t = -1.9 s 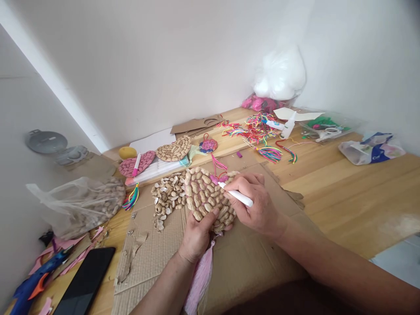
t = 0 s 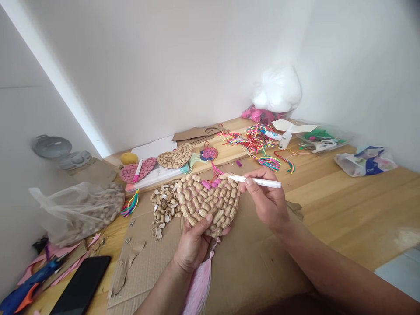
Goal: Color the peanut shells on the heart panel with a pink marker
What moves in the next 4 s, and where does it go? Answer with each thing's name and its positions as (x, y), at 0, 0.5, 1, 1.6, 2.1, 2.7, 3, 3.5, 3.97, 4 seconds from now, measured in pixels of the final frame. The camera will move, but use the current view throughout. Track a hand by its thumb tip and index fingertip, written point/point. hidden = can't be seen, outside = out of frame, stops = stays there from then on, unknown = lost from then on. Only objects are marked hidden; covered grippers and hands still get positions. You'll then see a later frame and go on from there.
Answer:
peanut shell heart panel with pink tassel: (210, 205) (213, 205) (216, 204) (214, 205) (213, 207) (220, 212) (231, 219) (237, 227) stops
white-barreled pink marker: (255, 181) (250, 181) (252, 175) (249, 177) (249, 176) (253, 174) (252, 173) (245, 178) stops
left hand: (213, 213)/(207, 197) (211, 212)/(205, 196) (211, 212)/(207, 196) (210, 212)/(209, 197) (213, 215)/(210, 196) (208, 208)/(210, 200) (211, 215)/(217, 203) (220, 221)/(228, 210) (227, 227)/(227, 216) (227, 227)/(227, 216)
right hand: (247, 181)/(247, 181) (244, 177)/(245, 181) (247, 171)/(249, 175) (245, 174)/(246, 175) (244, 174)/(246, 175) (247, 171)/(251, 175) (246, 170)/(250, 174) (240, 174)/(243, 178) stops

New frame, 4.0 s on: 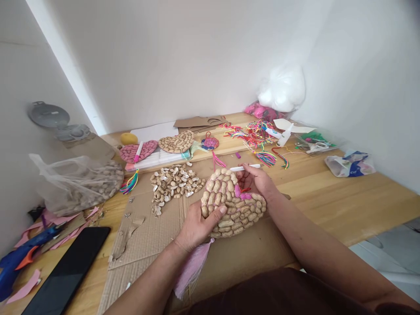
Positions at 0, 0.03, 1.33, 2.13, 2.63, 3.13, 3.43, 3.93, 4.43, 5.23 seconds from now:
peanut shell heart panel with pink tassel: (232, 207) (232, 207) (223, 206) (225, 208) (226, 208) (224, 208) (223, 208) (219, 205) (218, 202) (222, 202)
white-barreled pink marker: (245, 167) (246, 167) (245, 168) (251, 172) (254, 173) (253, 181) (254, 186) (251, 193) (243, 197) (248, 182)
left hand: (225, 207)/(225, 200) (225, 207)/(225, 200) (212, 199)/(207, 185) (217, 201)/(215, 190) (220, 205)/(219, 193) (220, 205)/(219, 193) (219, 205)/(217, 192) (218, 204)/(214, 188) (220, 205)/(216, 188) (221, 206)/(217, 185)
right hand: (241, 164)/(240, 168) (240, 164)/(240, 168) (241, 165)/(243, 168) (246, 170)/(242, 173) (248, 172)/(244, 175) (245, 180)/(244, 182) (241, 184)/(241, 184) (239, 192)/(239, 189) (231, 193)/(233, 192) (236, 183)/(238, 186)

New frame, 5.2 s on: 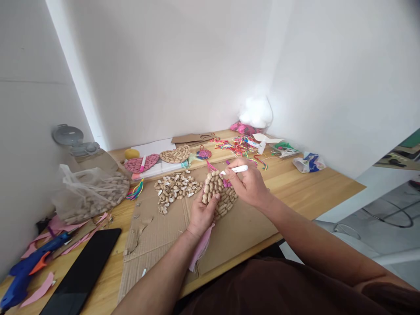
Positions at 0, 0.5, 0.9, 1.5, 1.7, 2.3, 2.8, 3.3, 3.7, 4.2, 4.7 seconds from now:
white-barreled pink marker: (235, 170) (232, 167) (230, 166) (230, 165) (229, 165) (229, 170) (236, 169) (230, 182) (227, 186) stops
right hand: (227, 171)/(229, 173) (225, 166)/(229, 171) (223, 166)/(227, 172) (222, 165)/(228, 171) (222, 165)/(228, 172) (222, 169)/(225, 174) (228, 172)/(228, 172) (223, 183)/(224, 182) (220, 184)/(222, 186) stops

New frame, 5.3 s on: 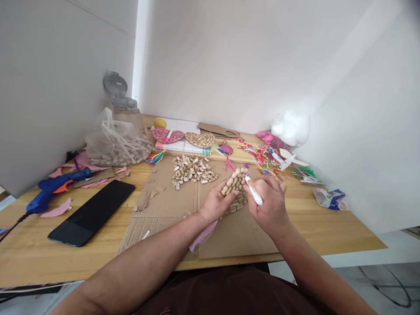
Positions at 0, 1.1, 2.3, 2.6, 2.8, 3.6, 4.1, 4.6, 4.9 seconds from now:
white-barreled pink marker: (254, 191) (251, 193) (251, 191) (253, 189) (253, 190) (259, 187) (262, 188) stops
left hand: (241, 192)/(241, 178) (239, 190)/(237, 178) (238, 189)/(235, 174) (239, 190)/(237, 178) (240, 191)/(238, 180) (240, 191)/(238, 177) (238, 190)/(235, 174) stops
right hand: (247, 186)/(248, 190) (246, 189)/(247, 192) (246, 188)/(246, 190) (248, 186)/(247, 187) (248, 185)/(248, 188) (252, 184)/(253, 187) stops

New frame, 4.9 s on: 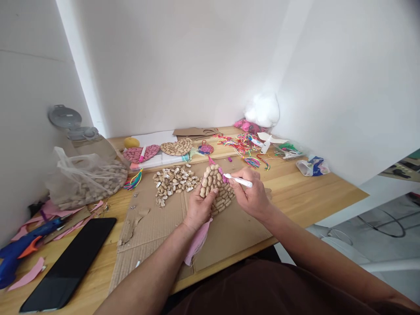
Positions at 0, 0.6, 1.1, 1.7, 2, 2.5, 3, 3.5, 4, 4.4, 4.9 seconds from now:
white-barreled pink marker: (239, 180) (238, 179) (237, 179) (236, 184) (233, 185) (233, 185) (237, 184) (237, 181) (238, 178) (236, 163) (244, 161)
right hand: (231, 179)/(232, 180) (232, 178)/(230, 179) (231, 179)/(230, 179) (229, 183)/(230, 184) (229, 183)/(228, 184) (226, 183)/(227, 183) (229, 182)/(230, 182) (229, 179)/(230, 179) (230, 176)/(230, 176) (229, 163)/(229, 167) (237, 158)/(238, 164)

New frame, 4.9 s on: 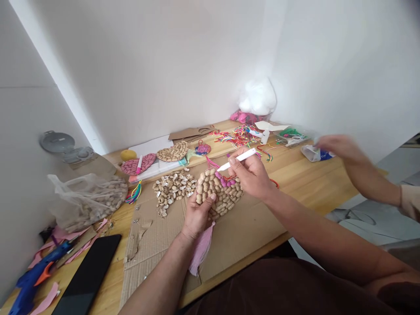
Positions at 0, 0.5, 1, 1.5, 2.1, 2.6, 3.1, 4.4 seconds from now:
peanut shell heart panel with pink tassel: (219, 192) (219, 193) (221, 194) (222, 196) (222, 196) (225, 198) (219, 198) (224, 200)
white-barreled pink marker: (237, 160) (240, 162) (242, 161) (242, 161) (241, 160) (242, 161) (225, 157) (232, 161)
left hand: (215, 194)/(209, 180) (214, 195)/(207, 180) (215, 197)/(208, 181) (215, 197)/(211, 184) (216, 196)/(211, 183) (216, 199)/(213, 187) (212, 195)/(205, 180) (214, 195)/(212, 186)
right hand: (229, 159)/(231, 164) (232, 161)/(234, 167) (236, 158)/(238, 166) (238, 158)/(240, 166) (235, 159)/(236, 165) (237, 159)/(238, 166) (219, 155)/(222, 163) (226, 159)/(229, 168)

